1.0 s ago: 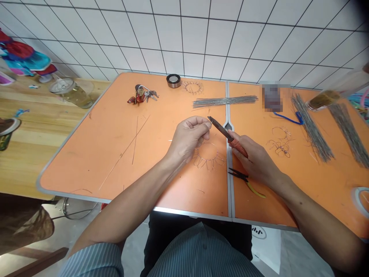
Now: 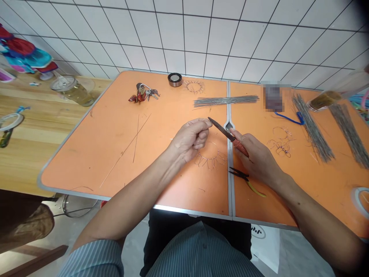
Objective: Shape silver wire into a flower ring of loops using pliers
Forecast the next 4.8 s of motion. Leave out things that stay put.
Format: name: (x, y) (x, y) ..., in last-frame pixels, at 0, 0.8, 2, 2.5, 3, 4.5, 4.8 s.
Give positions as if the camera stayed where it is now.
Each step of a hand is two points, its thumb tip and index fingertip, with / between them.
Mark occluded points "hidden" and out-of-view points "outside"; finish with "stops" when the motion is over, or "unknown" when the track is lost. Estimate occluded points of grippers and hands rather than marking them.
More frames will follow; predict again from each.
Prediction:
left hand: (213, 125)/(205, 128) (217, 123)/(205, 128) (210, 119)/(206, 125) (207, 122)/(204, 127) (207, 119)/(205, 125) (205, 122)/(204, 126) (206, 122)/(204, 126)
right hand: (235, 147)/(229, 130) (236, 145)/(227, 134) (235, 148)/(228, 130) (232, 149)/(225, 134) stops

